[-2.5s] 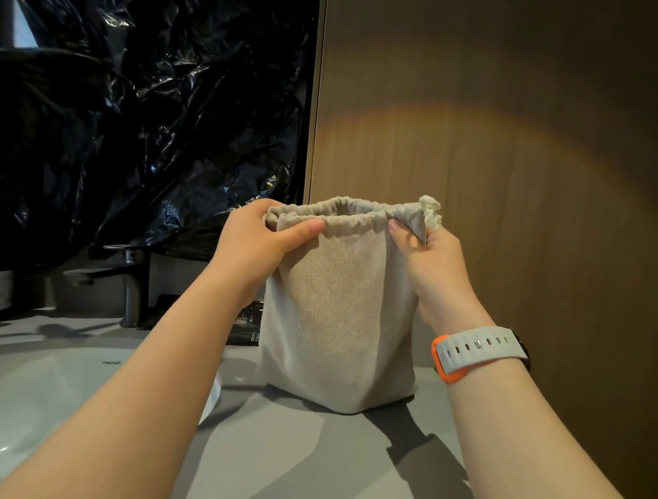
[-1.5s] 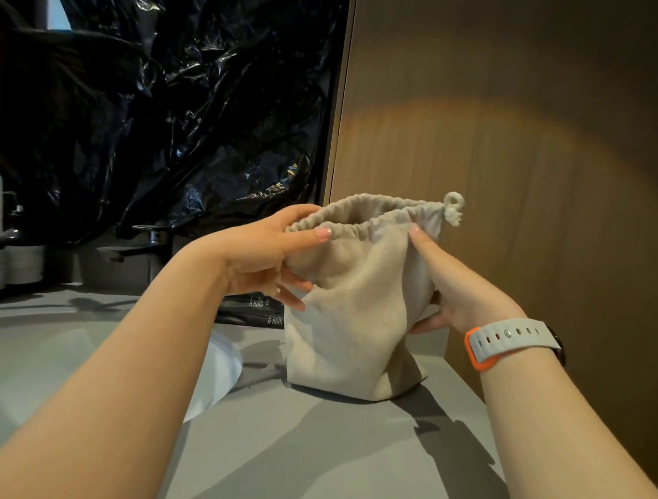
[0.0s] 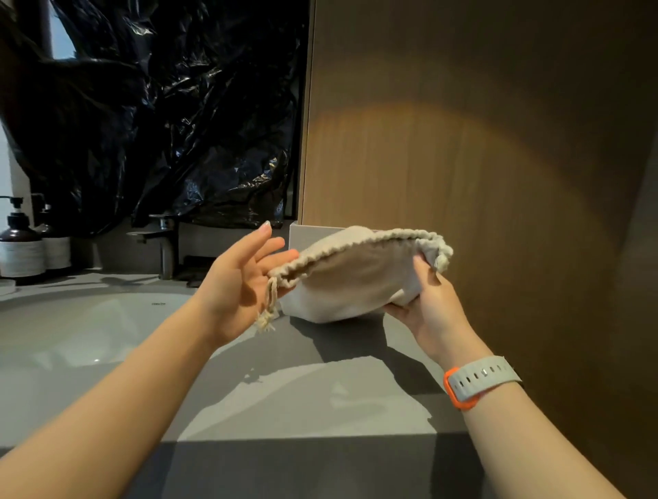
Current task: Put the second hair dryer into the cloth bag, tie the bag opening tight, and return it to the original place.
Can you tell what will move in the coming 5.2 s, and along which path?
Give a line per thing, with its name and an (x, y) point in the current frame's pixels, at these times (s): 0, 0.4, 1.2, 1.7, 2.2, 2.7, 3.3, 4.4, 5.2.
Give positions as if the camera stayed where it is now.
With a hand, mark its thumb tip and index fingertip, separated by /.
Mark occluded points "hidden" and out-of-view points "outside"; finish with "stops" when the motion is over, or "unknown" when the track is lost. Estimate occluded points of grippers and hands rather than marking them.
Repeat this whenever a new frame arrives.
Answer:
bulging beige drawstring bag with logo: (355, 274) (343, 322) (344, 337) (338, 339) (338, 342) (342, 341) stops
left hand: (273, 226)/(289, 245) (286, 307)/(302, 314) (294, 387)/(284, 339) (252, 377)/(247, 376) (231, 379)/(230, 387) (221, 377)/(220, 387) (224, 378)/(214, 399) (307, 392)/(279, 395) (268, 377)/(255, 406)
right hand: (410, 254)/(394, 247) (405, 314)/(400, 306) (440, 356)/(425, 362) (424, 403)/(421, 379) (440, 412)/(438, 398) (488, 404)/(484, 391) (507, 400)/(504, 389) (441, 404)/(434, 385) (446, 396)/(439, 385)

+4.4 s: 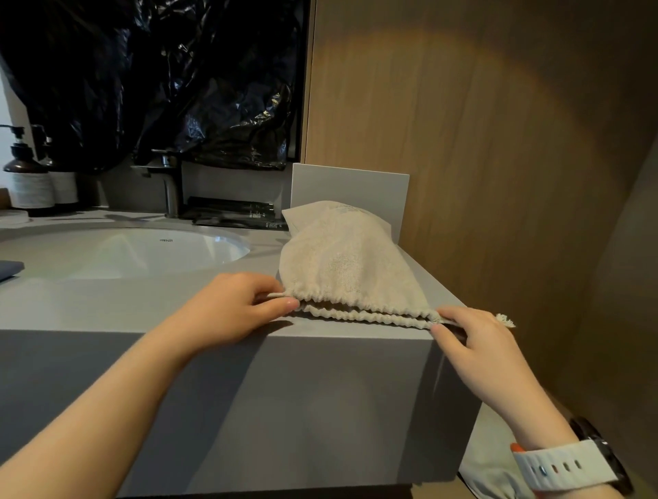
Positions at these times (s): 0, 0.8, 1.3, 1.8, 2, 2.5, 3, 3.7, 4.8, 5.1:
bulging beige drawstring bag with logo: (347, 262) (345, 262) (343, 261) (341, 260) (339, 259) (340, 263) (339, 262) (335, 258) stops
left hand: (308, 302)/(282, 307) (272, 290)/(261, 313) (288, 284)/(277, 309) (274, 291)/(271, 309) (254, 288)/(253, 307) (287, 289)/(279, 301) (279, 294)/(264, 310) (294, 308)/(272, 299) (266, 300)/(253, 302) (286, 305)/(265, 313)
right hand: (429, 319)/(424, 306) (434, 313)/(429, 305) (428, 312)/(419, 298) (434, 307)/(427, 304) (435, 304)/(430, 302) (400, 313)/(400, 304) (413, 311)/(408, 309) (385, 315)/(387, 299) (394, 303)/(389, 304) (372, 304)/(368, 300)

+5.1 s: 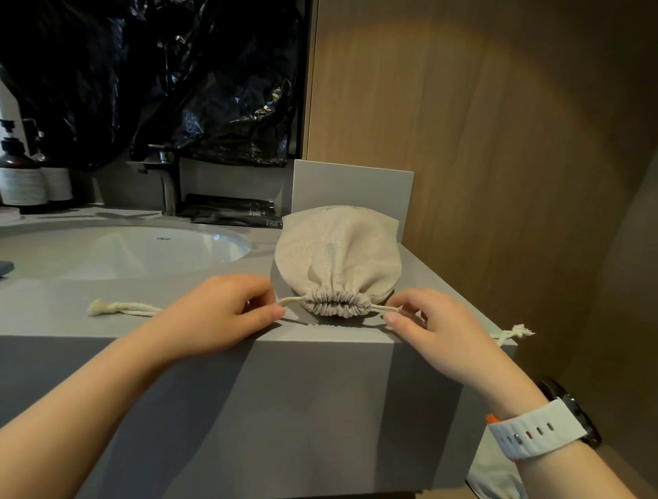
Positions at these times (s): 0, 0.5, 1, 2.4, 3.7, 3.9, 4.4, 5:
bulging beige drawstring bag with logo: (337, 257) (337, 258) (338, 261) (343, 259) outside outside outside (602, 430)
left hand: (292, 308)/(269, 316) (314, 303)/(295, 315) (308, 309)/(284, 320) (309, 311)/(302, 316) outside outside outside/(653, 426) (559, 427)/(546, 396)
right hand: (381, 307)/(376, 303) (365, 307)/(373, 323) (378, 314)/(374, 321) (354, 319)/(356, 294) outside outside outside (648, 395)/outside

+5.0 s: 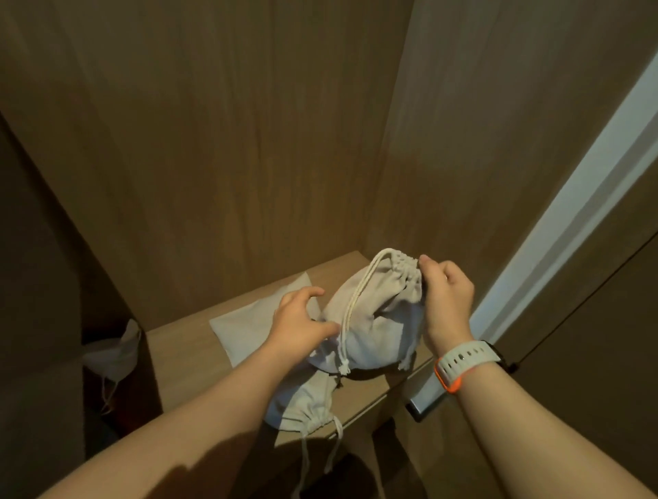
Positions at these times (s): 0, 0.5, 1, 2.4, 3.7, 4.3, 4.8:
bulging beige drawstring bag with logo: (372, 317) (384, 328) (394, 361) (361, 284) (371, 284) (372, 283) (370, 278)
flat beige drawstring bag: (272, 345) (278, 342) (279, 341) (290, 317) (297, 301) (299, 295) (303, 293)
left hand: (336, 323)/(326, 286) (329, 329)/(324, 315) (332, 358)/(327, 332) (327, 323)/(321, 291) (337, 326)/(326, 285) (338, 315)/(328, 280) (333, 318)/(326, 280)
right hand: (419, 255)/(432, 283) (431, 284)/(439, 301) (454, 359)/(451, 367) (354, 312)/(358, 289) (362, 358)/(364, 330) (360, 358)/(363, 331) (373, 306)/(374, 282)

